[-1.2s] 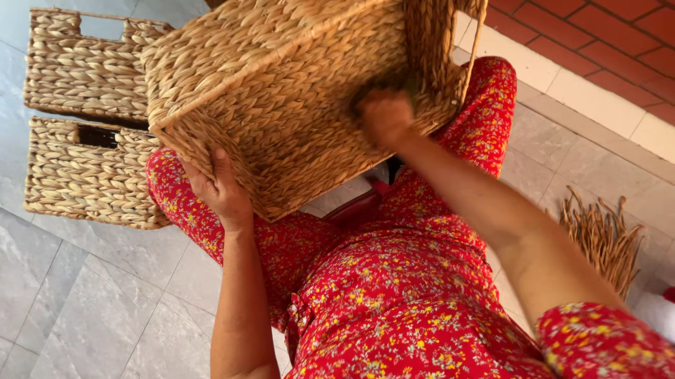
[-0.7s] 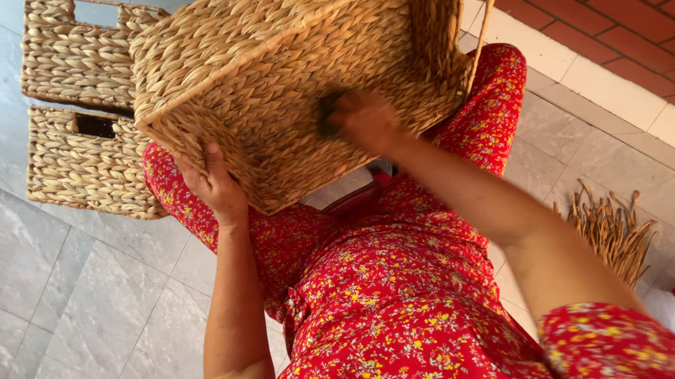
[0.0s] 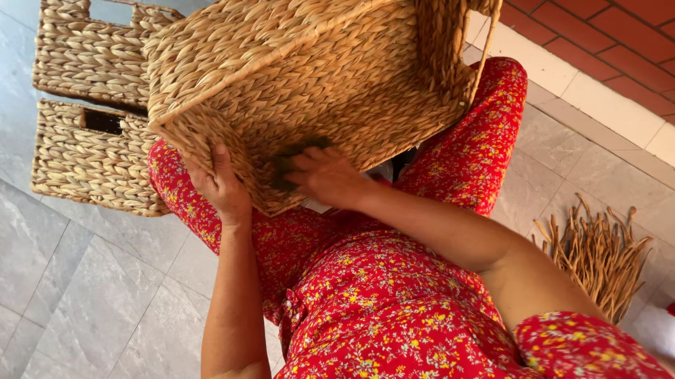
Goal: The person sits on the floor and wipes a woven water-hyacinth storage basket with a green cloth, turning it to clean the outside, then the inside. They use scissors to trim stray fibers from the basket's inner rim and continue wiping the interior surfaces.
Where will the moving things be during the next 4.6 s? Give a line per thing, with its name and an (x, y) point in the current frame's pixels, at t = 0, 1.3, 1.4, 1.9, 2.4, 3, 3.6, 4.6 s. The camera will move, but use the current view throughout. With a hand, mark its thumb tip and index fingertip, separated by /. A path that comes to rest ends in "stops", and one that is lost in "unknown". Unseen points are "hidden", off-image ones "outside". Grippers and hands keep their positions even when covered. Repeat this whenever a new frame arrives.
large woven basket: (316, 89) (300, 98) (296, 98) (297, 95) (298, 86) (310, 90) (351, 89) (354, 96)
green cloth: (293, 160) (301, 154) (279, 169) (372, 115) (383, 90) (300, 142) (444, 96) (266, 107)
left hand: (218, 145)/(190, 127) (203, 141)/(175, 124) (203, 141)/(169, 125) (202, 138)/(174, 120) (205, 137)/(175, 117) (209, 140)/(175, 123) (224, 107)/(182, 80) (237, 120)/(206, 91)
right hand: (304, 192)/(292, 177) (291, 185)/(286, 179) (281, 201)/(274, 190) (356, 135)/(357, 136) (382, 114)/(384, 108) (311, 160)/(295, 150) (435, 94)/(436, 80) (293, 137)/(264, 128)

